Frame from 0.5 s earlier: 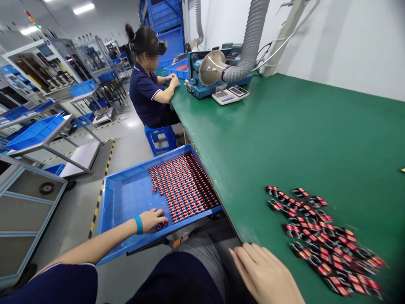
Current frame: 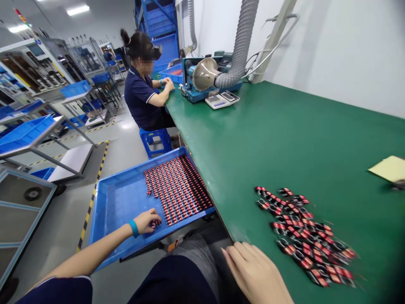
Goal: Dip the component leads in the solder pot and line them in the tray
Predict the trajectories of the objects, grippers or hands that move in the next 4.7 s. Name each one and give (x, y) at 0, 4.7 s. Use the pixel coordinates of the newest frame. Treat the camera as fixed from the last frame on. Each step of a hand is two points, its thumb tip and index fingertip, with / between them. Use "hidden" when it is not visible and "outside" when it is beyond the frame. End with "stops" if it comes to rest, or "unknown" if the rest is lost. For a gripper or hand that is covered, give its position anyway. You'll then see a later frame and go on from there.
small red and black component: (154, 224) (157, 164)
left hand: (158, 229)/(160, 222) (163, 169)/(163, 160)

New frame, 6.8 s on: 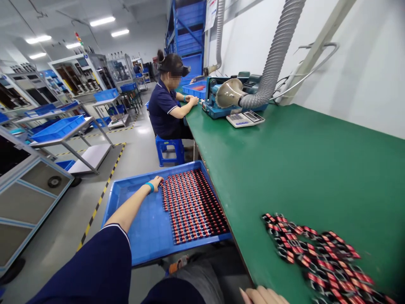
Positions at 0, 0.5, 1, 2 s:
small red and black component: hidden (160, 190) (161, 182) (254, 210)
left hand: (164, 187)/(164, 182) (163, 194)/(163, 189) (171, 186)/(170, 184) (253, 213)/(251, 204)

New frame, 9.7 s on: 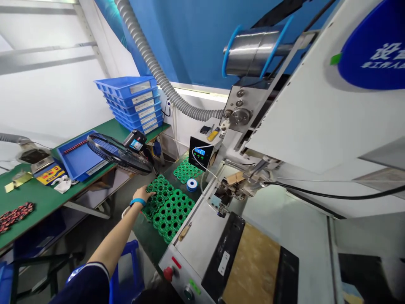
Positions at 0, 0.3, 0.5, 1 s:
green ring circuit board panel: (155, 197) (163, 206) (237, 278) (267, 285)
left hand: (152, 191)/(149, 190) (165, 206)/(161, 209) (211, 253)/(211, 249) outside/(252, 272)

